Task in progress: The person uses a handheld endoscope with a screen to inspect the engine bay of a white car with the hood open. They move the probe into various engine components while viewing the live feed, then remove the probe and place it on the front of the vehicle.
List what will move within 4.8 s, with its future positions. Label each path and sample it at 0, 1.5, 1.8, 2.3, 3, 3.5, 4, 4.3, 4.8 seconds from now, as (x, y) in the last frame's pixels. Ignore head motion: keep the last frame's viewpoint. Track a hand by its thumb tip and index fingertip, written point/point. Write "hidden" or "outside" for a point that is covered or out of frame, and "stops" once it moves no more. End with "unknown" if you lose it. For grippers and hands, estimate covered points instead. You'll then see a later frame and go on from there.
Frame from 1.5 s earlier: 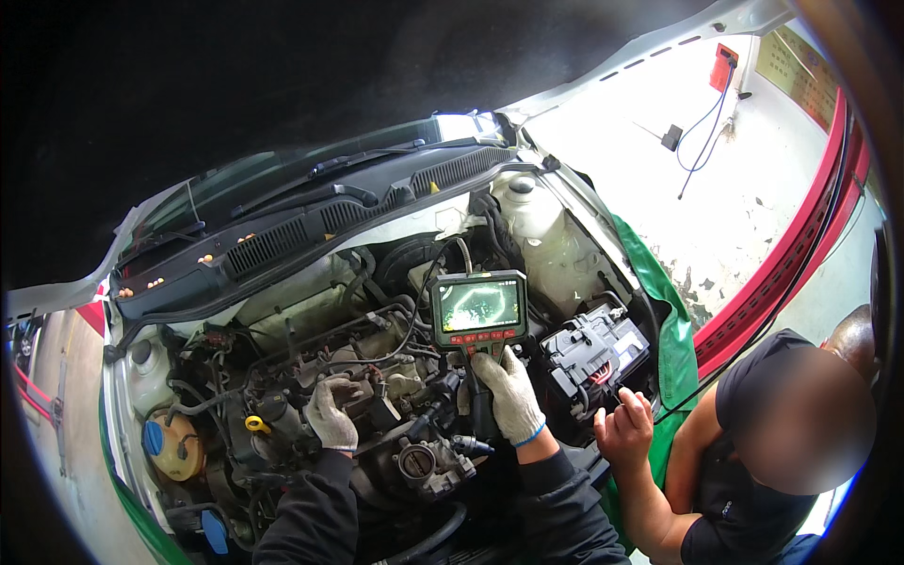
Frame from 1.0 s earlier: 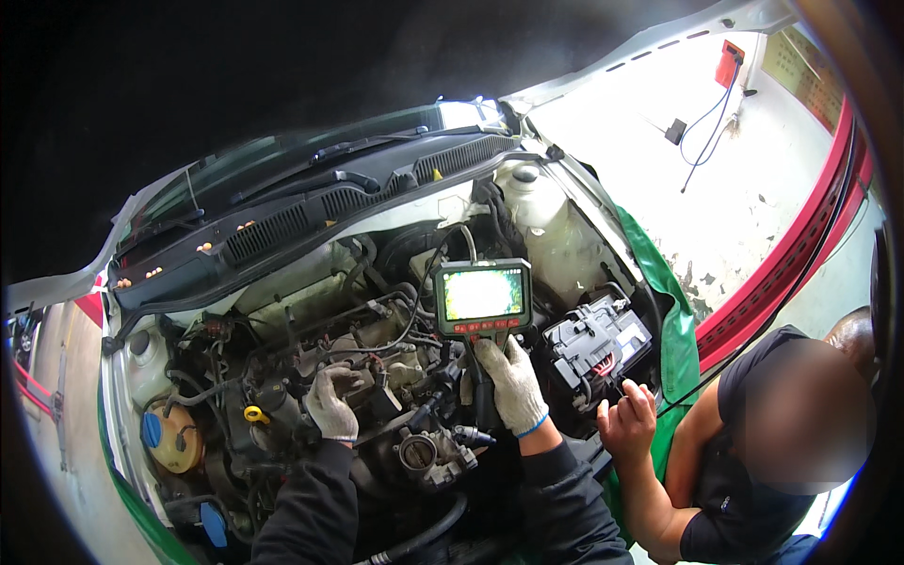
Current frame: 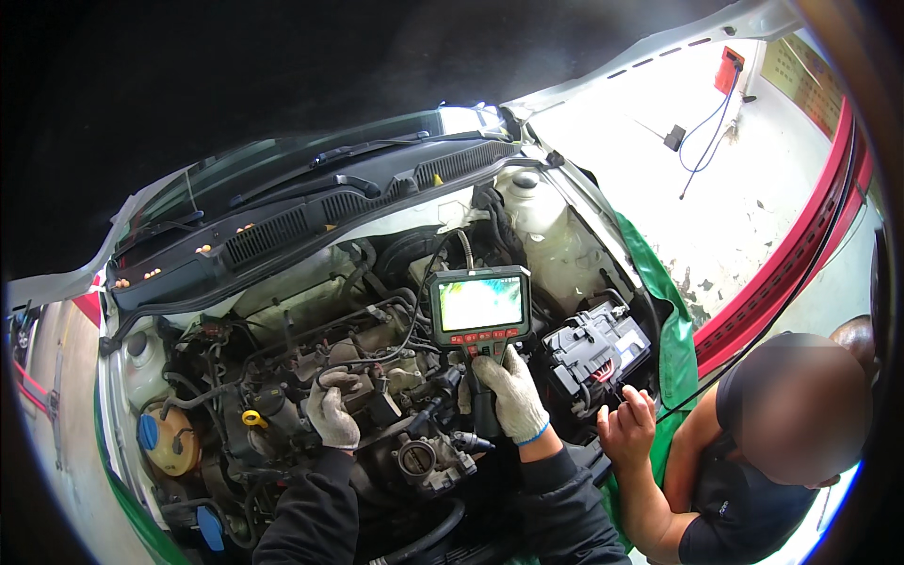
black and red endoscope with screen and flexible probe: (482, 312) (480, 312) (480, 311) (482, 317) (470, 324) (475, 327) (471, 327) stops
left hand: (331, 388)/(343, 377) (332, 386)/(344, 375) (333, 385)/(344, 374) (328, 377)/(338, 366) (326, 342)/(328, 333) (345, 356)/(339, 348) stops
right hand: (477, 361)/(468, 333) (475, 365)/(466, 339) (475, 364)/(466, 338) (485, 352)/(467, 344) (461, 384)/(448, 365) (472, 359)/(453, 362) (462, 375)/(449, 370) (460, 378)/(446, 371) (454, 387)/(445, 366)

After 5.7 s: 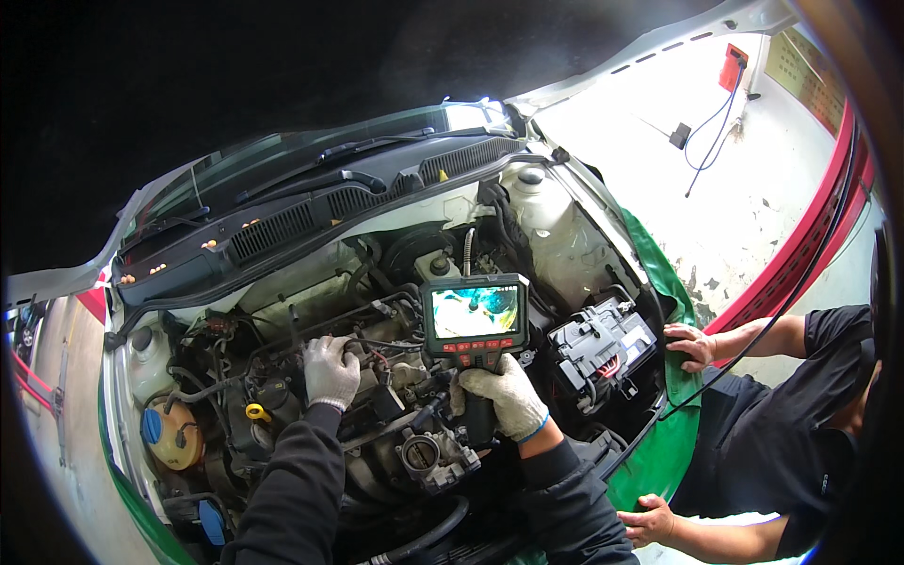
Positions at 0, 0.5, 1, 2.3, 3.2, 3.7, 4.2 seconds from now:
black and red endoscope with screen and flexible probe: (476, 321) (481, 318) (477, 319) (444, 336) stops
right hand: (463, 379)/(453, 354) (468, 376)/(454, 359) (465, 373)/(455, 357) (449, 387)/(434, 378) (448, 386)/(434, 375) (447, 397)/(435, 382) (449, 388)/(437, 379)

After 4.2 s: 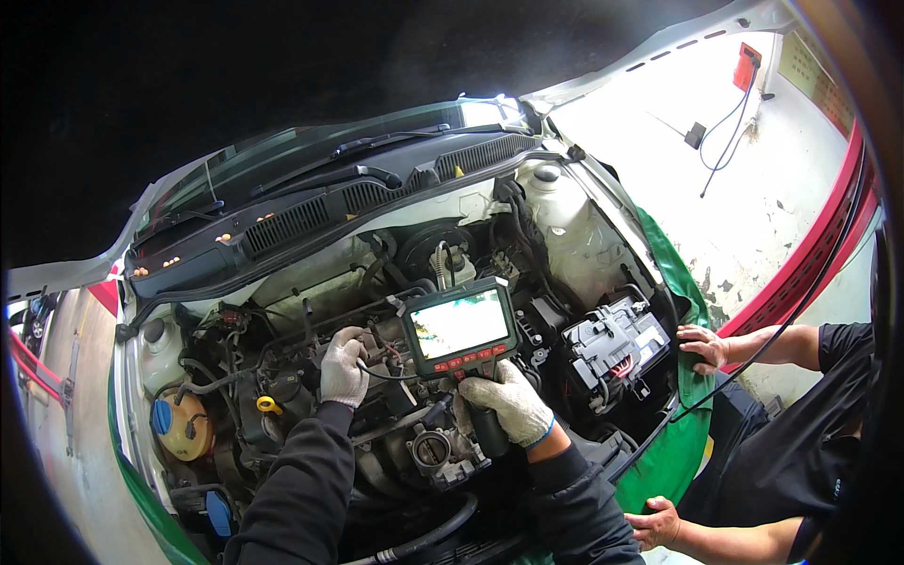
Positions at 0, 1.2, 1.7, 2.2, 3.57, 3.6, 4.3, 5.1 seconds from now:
black and red endoscope with screen and flexible probe: (460, 332) (462, 331) (462, 331) (465, 329) (477, 317) (476, 317) (400, 281) (425, 310)
left hand: (356, 347)/(361, 334) (359, 351)/(362, 344) (358, 354)/(362, 353) (358, 352)/(367, 344) (344, 318)/(358, 319) (342, 318)/(356, 319) (387, 344)/(392, 340) (381, 348)/(390, 329)
right hand: (462, 385)/(450, 375) (461, 382)/(447, 364) (465, 378)/(450, 361) (471, 369)/(453, 358) (481, 354)/(462, 358) (479, 354)/(461, 357) (392, 315)/(383, 324) (428, 346)/(413, 357)

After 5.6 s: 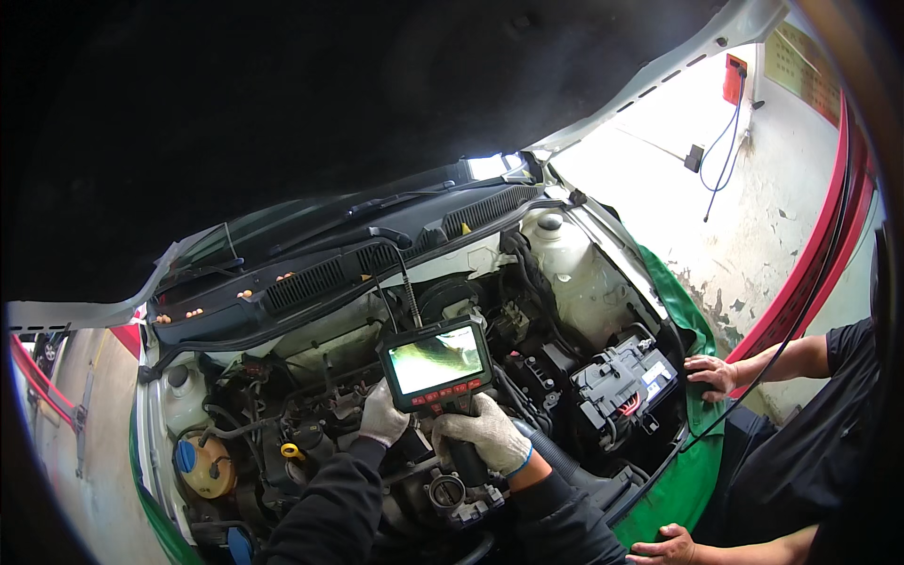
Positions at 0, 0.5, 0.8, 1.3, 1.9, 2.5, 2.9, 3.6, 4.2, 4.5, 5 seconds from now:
left hand: (411, 398)/(410, 383) (399, 397)/(402, 386) (394, 391)/(391, 390) (385, 388)/(378, 397) (384, 389)/(377, 396) (384, 391)/(377, 394) (380, 390)/(376, 386) stops

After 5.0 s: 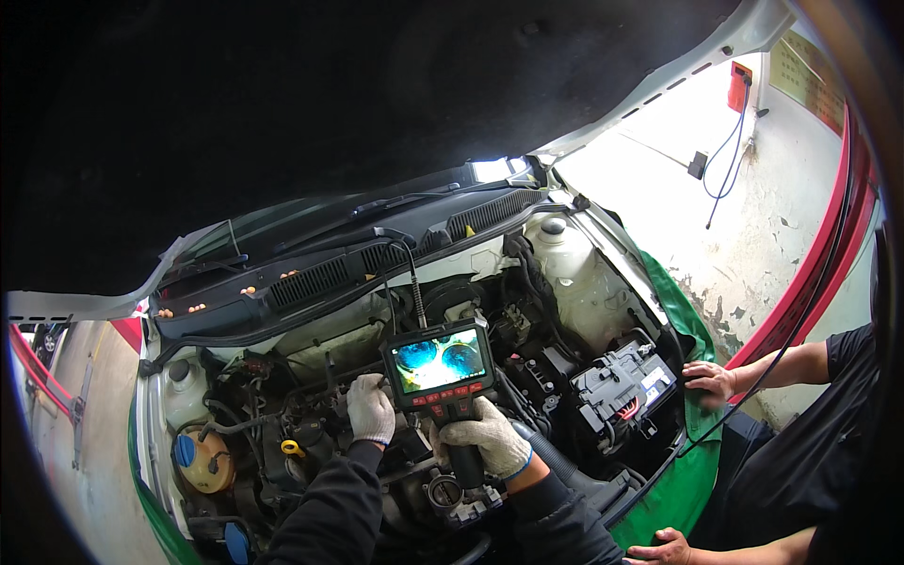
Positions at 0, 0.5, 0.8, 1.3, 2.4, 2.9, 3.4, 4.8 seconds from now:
black and red endoscope with screen and flexible probe: (441, 370) (441, 370) (442, 369) (487, 346) (552, 329) (545, 329) (536, 323) (501, 332)
left hand: (380, 391)/(381, 381) (383, 391)/(383, 379) (383, 390)/(382, 379) (380, 382)/(381, 370) (332, 237)/(346, 224) (339, 249)/(350, 239) (337, 252)/(345, 244) (367, 305)/(375, 301)
right hand: (442, 432)/(431, 425) (443, 430)/(432, 423) (444, 430)/(432, 419) (494, 382)/(462, 384) (539, 362)/(512, 360) (542, 357)/(504, 365) (528, 359)/(503, 358) (492, 390)/(481, 374)

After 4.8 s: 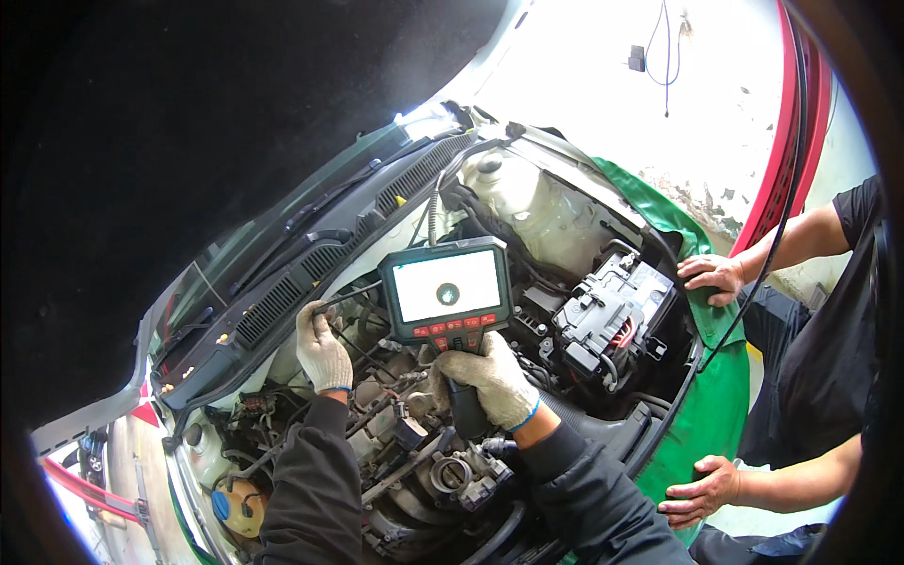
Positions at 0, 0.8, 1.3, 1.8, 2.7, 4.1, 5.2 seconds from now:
black and red endoscope with screen and flexible probe: (448, 295) (446, 298) (445, 297) (446, 297) (444, 300) (474, 298) (464, 313)
left hand: (319, 313)/(324, 306) (329, 322)/(333, 314) (329, 321)/(333, 313) (334, 325)/(338, 317) (335, 326)/(339, 316) (264, 296)/(278, 301) (302, 351)/(304, 352)
right hand: (440, 365)/(425, 351) (439, 365)/(426, 353) (437, 362)/(427, 354) (436, 365)/(425, 355) (437, 366)/(424, 351) (465, 357)/(445, 350) (452, 368)/(429, 368)

